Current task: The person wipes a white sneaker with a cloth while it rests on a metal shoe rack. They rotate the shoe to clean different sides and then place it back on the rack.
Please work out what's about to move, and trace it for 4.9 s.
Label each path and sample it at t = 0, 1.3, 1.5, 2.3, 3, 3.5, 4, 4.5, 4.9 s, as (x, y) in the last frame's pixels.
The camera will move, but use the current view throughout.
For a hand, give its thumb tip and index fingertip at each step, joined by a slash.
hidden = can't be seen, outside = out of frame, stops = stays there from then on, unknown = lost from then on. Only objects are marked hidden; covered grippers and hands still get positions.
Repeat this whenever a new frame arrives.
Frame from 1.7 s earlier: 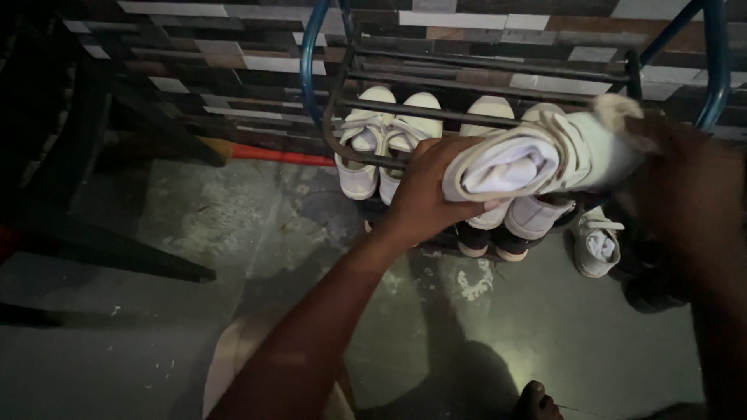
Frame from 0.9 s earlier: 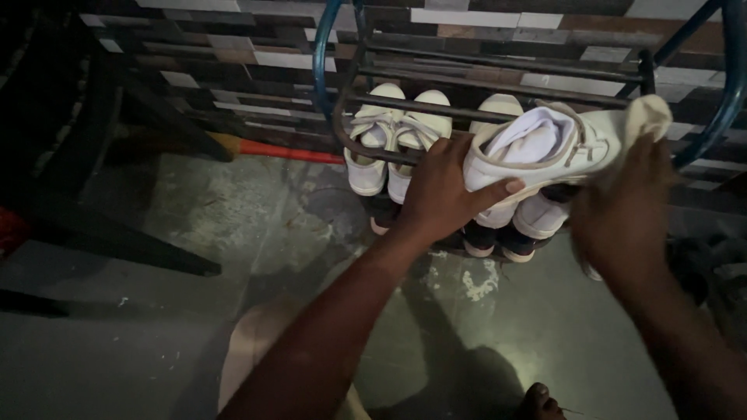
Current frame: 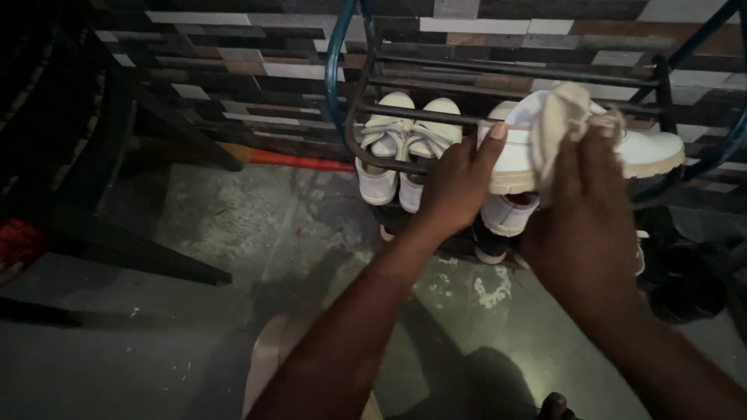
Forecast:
white strap sneaker with sock inside: (578, 147) (566, 145) (561, 149) (569, 144) (575, 148) (583, 137) (570, 146) (586, 138) (608, 140)
cream wiping cloth: (560, 126) (561, 126) (539, 137) (535, 138) (589, 120) (528, 122) (629, 133) (515, 124) (517, 134)
left hand: (501, 129)/(501, 147) (493, 118)/(495, 142) (492, 120)/(491, 137) (490, 117)/(496, 127) (500, 115)/(499, 132) (481, 124)/(499, 138) (495, 117)/(486, 131) (480, 144)/(489, 142) (471, 127)/(496, 129)
right hand: (544, 218)/(577, 140) (530, 212)/(540, 155) (552, 217)/(532, 166) (516, 209)/(533, 152) (578, 165)/(593, 123) (526, 185)/(519, 157) (598, 175)/(613, 152) (506, 171)/(512, 122) (511, 160)/(530, 115)

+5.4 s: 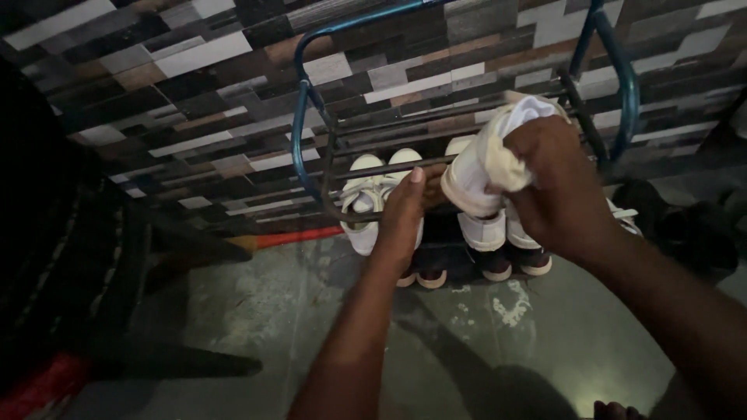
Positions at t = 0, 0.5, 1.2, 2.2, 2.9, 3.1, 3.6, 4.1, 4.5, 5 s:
white strap sneaker with sock inside: (496, 154) (476, 169) (496, 168) (482, 186) (481, 182) (485, 181) (489, 166) (484, 184) (484, 186) (488, 172)
cream wiping cloth: (508, 146) (495, 212) (436, 198) (518, 112) (459, 173) (514, 133) (462, 154) (479, 137) (476, 147) (437, 189)
left hand: (415, 165)/(451, 163) (418, 187)/(476, 183) (428, 195)/(424, 172) (433, 192)/(436, 175) (418, 192)/(435, 181) (422, 191)/(440, 182) (420, 192)/(434, 185) (416, 189)/(435, 178) (417, 191)/(437, 181) (411, 190)/(432, 181)
right hand: (502, 184)/(499, 157) (509, 229)/(498, 198) (443, 243)/(444, 203) (526, 123)/(527, 108) (481, 191)/(478, 164) (518, 131)/(525, 119) (460, 210)/(443, 185) (502, 161)/(498, 128) (511, 176)/(494, 140) (467, 221)/(446, 200)

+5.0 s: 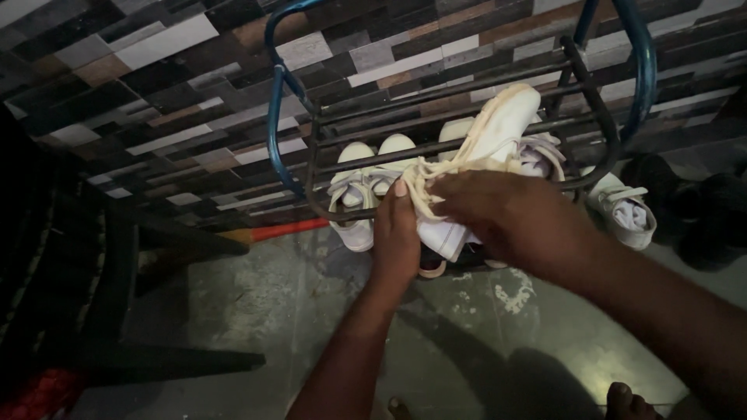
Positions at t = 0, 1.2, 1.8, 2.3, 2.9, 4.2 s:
white strap sneaker with sock inside: (483, 161) (485, 156) (471, 176) (470, 177) (481, 160) (461, 160)
cream wiping cloth: (427, 184) (431, 185) (458, 150) (504, 118) (423, 194) (476, 112)
left hand: (400, 185)/(423, 173) (403, 189)/(427, 177) (393, 189)/(423, 180) (397, 187)/(427, 178) (417, 200)/(389, 173) (402, 182)/(437, 174)
right hand: (462, 218)/(438, 197) (475, 236)/(450, 211) (500, 183)/(483, 154) (515, 111)/(510, 79) (435, 259)/(420, 220) (504, 128)/(480, 126)

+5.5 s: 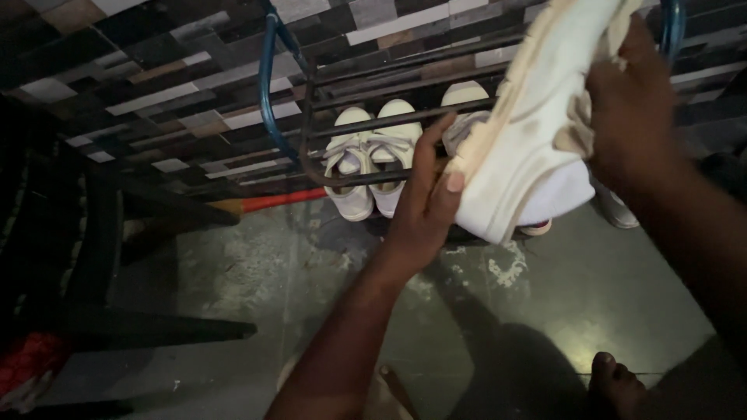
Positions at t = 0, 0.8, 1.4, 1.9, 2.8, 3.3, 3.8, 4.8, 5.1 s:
white strap sneaker with sock inside: (539, 123) (507, 134) (508, 143) (461, 90) (492, 104) (522, 124) (480, 112) (493, 157) (515, 151)
cream wiping cloth: (609, 52) (517, 65) (525, 61) (408, 142) (539, 54) (578, 89) (525, 164) (514, 90) (597, 59)
left hand: (456, 174)/(451, 122) (447, 173)/(420, 122) (450, 171)/(415, 119) (386, 159)/(420, 138) (493, 178)/(480, 136) (485, 199)/(486, 150) (415, 148)/(417, 126) (465, 188)/(418, 118) (464, 202)/(427, 127)
right hand: (586, 68)/(578, 22) (536, 113)/(514, 71) (554, 80)/(549, 40) (452, 206)/(425, 162) (550, 103)/(507, 99) (582, 65)/(515, 89) (539, 97)/(493, 104) (507, 114)/(518, 53) (611, 17)/outside

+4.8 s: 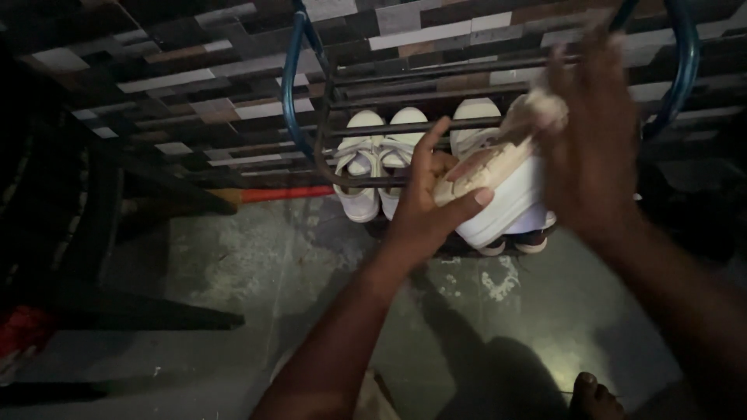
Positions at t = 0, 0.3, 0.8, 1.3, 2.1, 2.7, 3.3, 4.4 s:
white strap sneaker with sock inside: (516, 169) (540, 166) (525, 170) (531, 146) (535, 165) (534, 143) (535, 116) (575, 123)
cream wiping cloth: (546, 105) (629, 84) (570, 90) (603, 87) (575, 74) (579, 150) (602, 138) (667, 20)
left hand: (485, 196)/(444, 123) (484, 210)/(453, 133) (476, 204)/(460, 140) (453, 174)/(461, 150) (468, 196)/(489, 177) (481, 176)/(478, 151) (470, 186)/(443, 127) (573, 231)/(531, 150)
right hand: (537, 128)/(554, 69) (651, 44)/(656, 8) (558, 90)/(607, 22) (658, 48)/(617, 43) (603, 71)/(579, 42) (573, 98)/(528, 114) (560, 115)/(547, 126) (681, 70)/outside

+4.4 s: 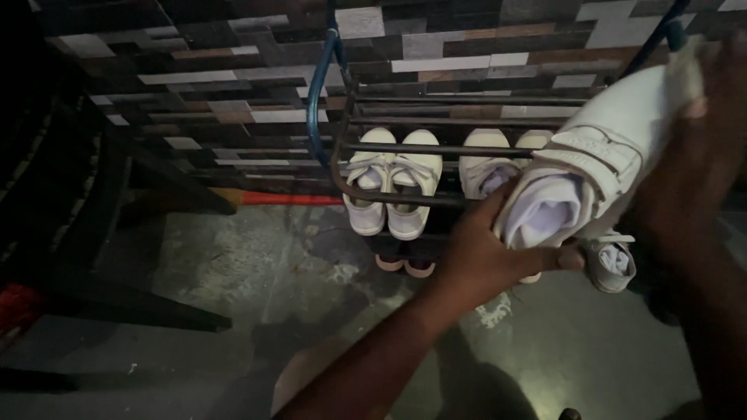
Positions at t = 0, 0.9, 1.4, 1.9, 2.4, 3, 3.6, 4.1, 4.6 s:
white strap sneaker with sock inside: (589, 161) (556, 185) (558, 168) (508, 106) (564, 127) (511, 126) (519, 137) (530, 144) (528, 143)
cream wiping cloth: (684, 79) (534, 153) (622, 110) (520, 132) (641, 102) (544, 180) (567, 314) (556, 332) (557, 304)
left hand: (584, 262)/(542, 181) (507, 228)/(459, 123) (516, 230)/(449, 157) (436, 148)/(480, 144) (513, 178)/(522, 152) (484, 169)/(479, 158) (485, 179)/(460, 150) (501, 186)/(476, 148) (500, 183)/(474, 154)
right hand: (695, 125)/(713, 59) (550, 188)/(517, 175) (651, 149)/(666, 97) (509, 214)/(516, 153) (626, 155)/(600, 137) (566, 193)/(551, 168) (498, 267)/(483, 210) (488, 270)/(497, 203) (504, 244)/(523, 172)

